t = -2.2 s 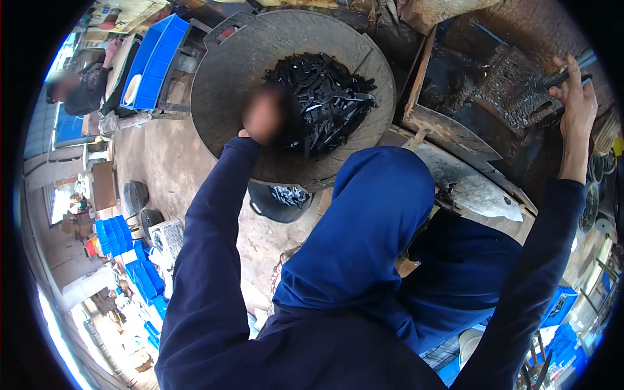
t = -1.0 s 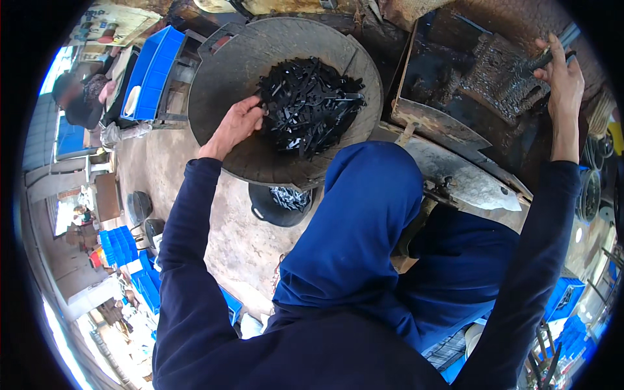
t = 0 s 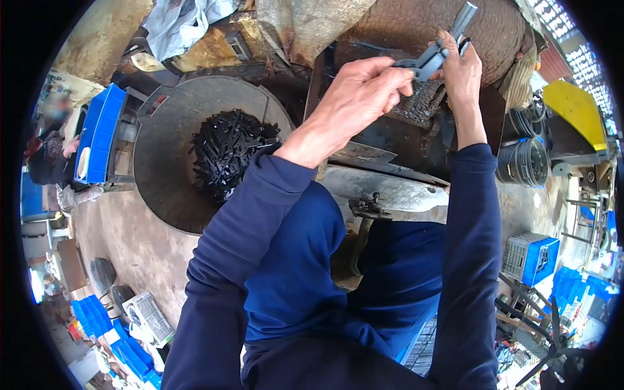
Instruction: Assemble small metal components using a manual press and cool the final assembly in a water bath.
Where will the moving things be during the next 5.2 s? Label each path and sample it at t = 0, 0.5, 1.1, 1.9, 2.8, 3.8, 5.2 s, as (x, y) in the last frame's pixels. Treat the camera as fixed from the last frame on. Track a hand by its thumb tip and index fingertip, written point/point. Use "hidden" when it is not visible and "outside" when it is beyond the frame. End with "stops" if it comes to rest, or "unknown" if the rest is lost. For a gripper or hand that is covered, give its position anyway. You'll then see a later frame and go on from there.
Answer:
hinged press plate with steel lever handle: (425, 70) (439, 59) (432, 67) (429, 68) (429, 67) hidden (429, 69)
black metal plier halves: (417, 66) (460, 74) (438, 88) stops
left hand: (412, 72)/(410, 92) (460, 83)/(459, 102) (434, 102)/(426, 112) (434, 104)/(420, 111) (432, 107)/(417, 109) (431, 108)/(422, 106) (428, 105)/(420, 105)

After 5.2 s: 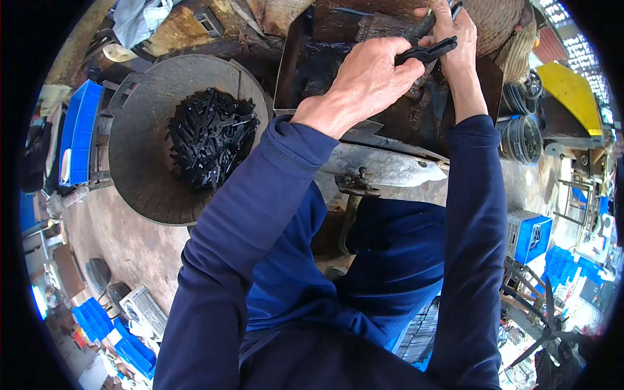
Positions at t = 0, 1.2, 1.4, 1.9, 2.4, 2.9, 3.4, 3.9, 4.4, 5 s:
hinged press plate with steel lever handle: (417, 32) (418, 32) (418, 31) (418, 30) (418, 30) (420, 29) (430, 82) (395, 138) stops
bunch of ground metal plier halves: (456, 11) (456, 10) (456, 10) (455, 10) (455, 10) (456, 9) (460, 78) (411, 165) (456, 103) (474, 95)
black metal plier halves: (426, 52) (424, 50) (424, 49) (423, 48) (422, 47) (424, 40) (379, 15) (374, 42) (370, 52) (423, 52)
single metal plier half: hidden hidden hidden hidden hidden hidden hidden (383, 78) (383, 78) (429, 71)
left hand: (416, 69)/(407, 70) (416, 64)/(403, 72) (416, 63)/(403, 71) (414, 62)/(402, 67) (412, 65)/(402, 63) (415, 57)/(402, 59) (381, 30)/(374, 30) (373, 55)/(362, 50) (365, 61)/(358, 54) (429, 73)/(429, 85)
right hand: outside/(434, 7) outside/(434, 9) outside/(434, 9) outside/(434, 10) outside/(433, 11) outside/(435, 11) (426, 71)/(426, 65) (405, 170)/(396, 151) (438, 88)/(430, 86) (463, 70)/(458, 70)

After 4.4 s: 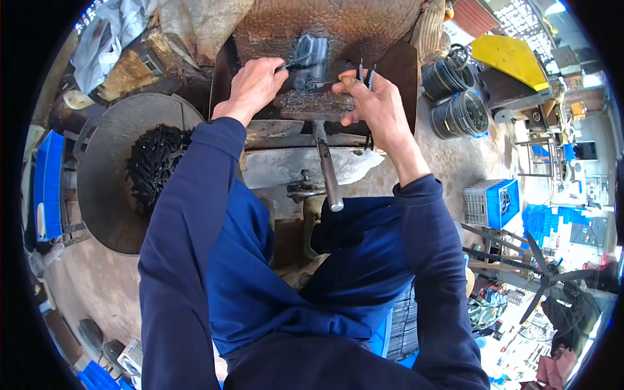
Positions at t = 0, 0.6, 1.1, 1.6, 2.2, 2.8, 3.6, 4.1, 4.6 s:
hinged press plate with steel lever handle: (319, 131) (319, 131) (319, 131) (319, 131) (319, 131) (319, 131) (329, 104) (327, 58) (327, 43)
bunch of ground metal plier halves: (368, 86) (379, 73) (391, 77) (402, 108) (396, 112) (377, 119) (364, 128) (366, 13) (358, 2)
black metal plier halves: (290, 64) (324, 50) (315, 47) (299, 70) (302, 76) (261, 57) (263, 36) (291, 44) (296, 46)
single metal plier half: (304, 84) (336, 65) (360, 74) (379, 82) (383, 85) hidden hidden hidden hidden
single metal plier half: hidden hidden hidden (307, 76) (309, 81) (294, 79) (297, 58) hidden hidden
left hand: (285, 73)/(280, 68) (332, 65)/(337, 77) (315, 57)/(320, 66) (287, 80)/(287, 82) (290, 77)/(292, 71) (259, 64)/(253, 65) (261, 45)/(251, 43) (287, 52)/(283, 51) (287, 57)/(283, 57)
right hand: (347, 77)/(342, 78) (361, 54)/(360, 56) (378, 59)/(372, 64) (410, 68)/(393, 73) (407, 71)/(389, 74) (358, 115)/(354, 112) (330, 127)/(335, 110) (335, 7)/(344, 13) outside/(337, 3)

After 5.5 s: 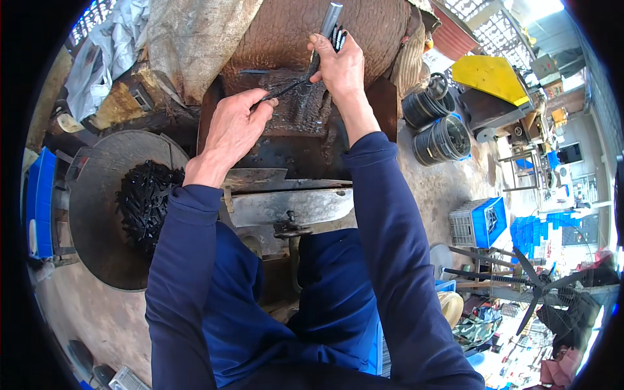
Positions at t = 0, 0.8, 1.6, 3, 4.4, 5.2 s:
hinged press plate with steel lever handle: (308, 84) (308, 84) (308, 85) (325, 98) (338, 58) (305, 87)
black metal plier halves: (281, 91) (280, 91) (282, 99) (301, 60) (309, 56) (269, 63)
left hand: (267, 105)/(270, 101) (267, 105)/(269, 104) (273, 109)/(275, 108) (291, 77)/(290, 82) (309, 67)/(303, 68) (282, 65)/(281, 68)
right hand: (314, 37)/(318, 41) (313, 36)/(317, 40) (314, 40)/(316, 47) (323, 45)/(322, 51) (330, 47)/(329, 50) (316, 39)/(316, 49)

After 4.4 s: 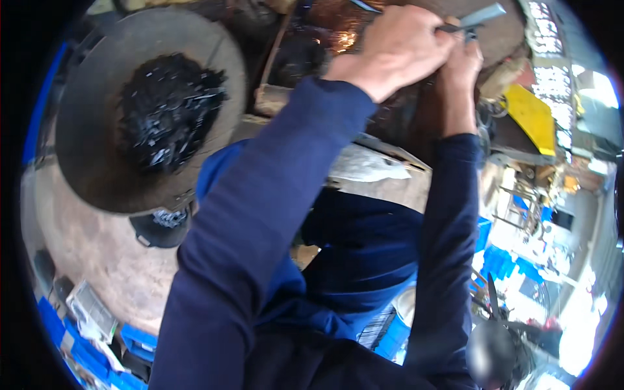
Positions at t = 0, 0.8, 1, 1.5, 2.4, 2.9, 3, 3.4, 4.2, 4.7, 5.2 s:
hinged press plate with steel lever handle: (450, 39) (413, 47) (415, 49) (416, 46) (378, 131) stops
bunch of ground metal plier halves: (471, 35) hidden hidden hidden (389, 167) (439, 109) (445, 108) (468, 108) (474, 118) (474, 122) (458, 134)
black metal plier halves: (451, 28) (404, 6) (402, 8) (414, 5) (396, 23) (364, 55) (369, 51) (431, 63) (367, 67) (370, 69) (374, 71)
single metal plier half: hidden hidden hidden hidden (372, 70) (372, 70) (372, 70) (435, 74) (433, 104) (436, 106) (447, 109)
left hand: (448, 38)/(435, 33) (422, 18)/(411, 18) (418, 19)/(414, 19) (431, 18)/(424, 17) (398, 35)/(378, 36) (360, 60)/(349, 54) (363, 55)/(353, 49) (428, 75)/(417, 85) (357, 61)/(361, 61) (355, 64)/(364, 62) (367, 62)/(367, 57)
right hand: (453, 27)/(446, 26) (458, 16)/(445, 22) (458, 18)/(445, 22) (457, 16)/(444, 19) (385, 170)/(384, 147) (426, 109)/(420, 103) (430, 103)/(423, 98) (465, 89)/(453, 82) (475, 99)/(458, 97) (478, 105)/(461, 101) (483, 110)/(468, 106)

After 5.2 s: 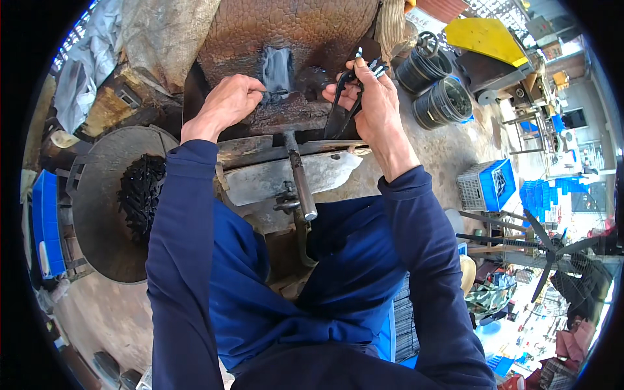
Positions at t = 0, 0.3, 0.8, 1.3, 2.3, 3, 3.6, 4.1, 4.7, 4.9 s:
hinged press plate with steel lever handle: (291, 140) (291, 140) (291, 140) (291, 140) (291, 140) (291, 140) (291, 140) (291, 141) (297, 90) (304, 67)
bunch of ground metal plier halves: (357, 96) (355, 96) (355, 100) (352, 105) (346, 106) (354, 97) (374, 87) (318, 183) (332, 63) (335, 18)
left hand: (254, 93)/(259, 88) (251, 92)/(254, 89) (254, 94)/(254, 91) (255, 92)/(254, 90) (255, 92)/(255, 89) (258, 93)/(256, 90) (250, 93)/(249, 90) (238, 87)/(235, 89) (246, 55)/(246, 54) (257, 53)/(256, 55)
right hand: (362, 59)/(350, 67) (363, 61)/(351, 68) (361, 65)/(348, 72) (357, 66)/(345, 73) (350, 66)/(336, 74) (362, 60)/(344, 69) (346, 84)/(344, 84) (320, 191)/(298, 175) (294, 63)/(297, 54) (299, 22)/(303, 21)

